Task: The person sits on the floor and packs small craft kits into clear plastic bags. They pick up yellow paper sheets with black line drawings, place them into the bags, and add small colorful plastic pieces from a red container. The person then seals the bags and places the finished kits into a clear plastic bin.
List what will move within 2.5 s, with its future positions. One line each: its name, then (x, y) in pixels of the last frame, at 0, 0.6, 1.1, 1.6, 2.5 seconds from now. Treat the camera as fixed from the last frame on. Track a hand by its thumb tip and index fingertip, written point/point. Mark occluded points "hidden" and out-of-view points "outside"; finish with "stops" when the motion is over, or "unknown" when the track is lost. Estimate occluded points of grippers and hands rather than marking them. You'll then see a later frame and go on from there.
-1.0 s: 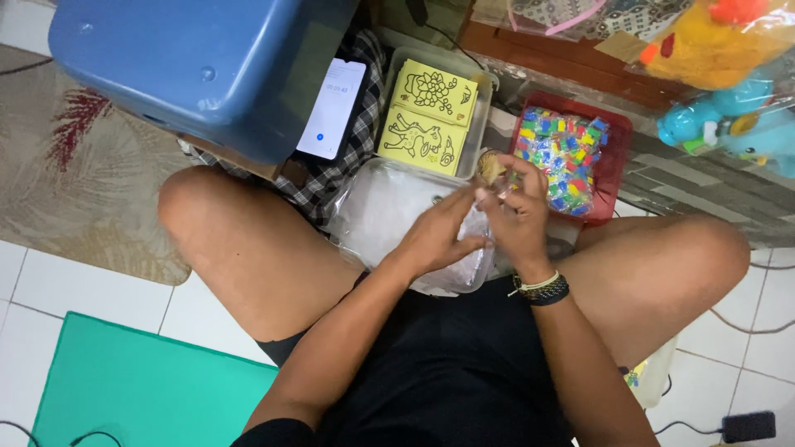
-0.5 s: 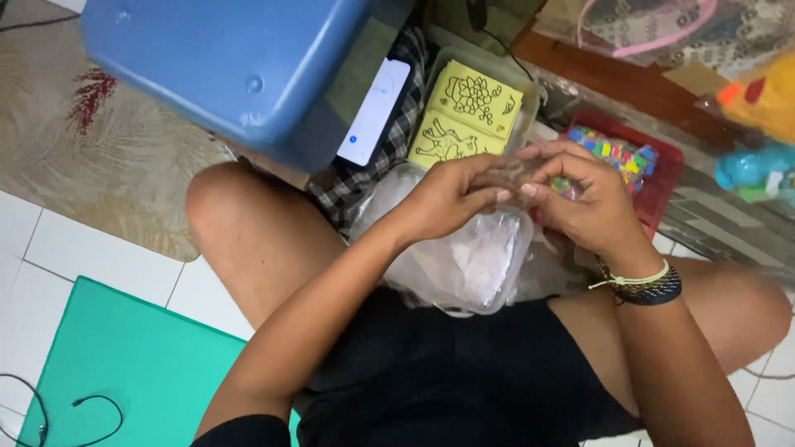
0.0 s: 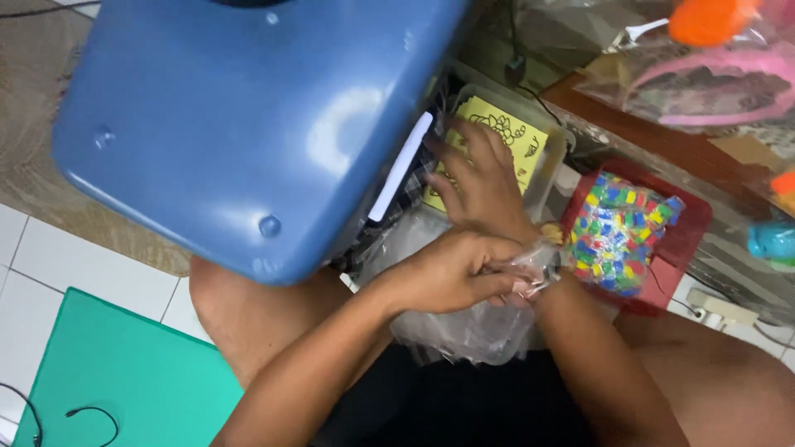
small clear plastic bag: (532, 267) (539, 235) (560, 228) (562, 214) (565, 219)
left hand: (516, 286)/(528, 285) (498, 259)/(501, 259) (520, 254)/(520, 256) (530, 243)/(535, 237) (531, 246)/(538, 240)
right hand: (426, 174)/(430, 144) (516, 189)/(518, 163) (505, 198)/(522, 182) (528, 224)/(527, 207) (496, 222)/(503, 170)

